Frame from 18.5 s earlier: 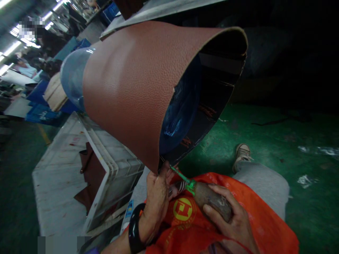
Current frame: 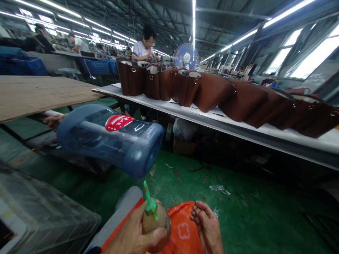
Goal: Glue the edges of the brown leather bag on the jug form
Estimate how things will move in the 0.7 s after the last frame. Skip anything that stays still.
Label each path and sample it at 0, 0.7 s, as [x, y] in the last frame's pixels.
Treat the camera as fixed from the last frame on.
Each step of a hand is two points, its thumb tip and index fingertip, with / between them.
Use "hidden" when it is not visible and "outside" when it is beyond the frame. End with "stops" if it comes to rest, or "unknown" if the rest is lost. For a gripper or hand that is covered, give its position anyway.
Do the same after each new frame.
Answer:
glue bottle with green nozzle: [155, 220] [150, 236]
left hand: [163, 229]/[159, 220] [159, 248]/[157, 230]

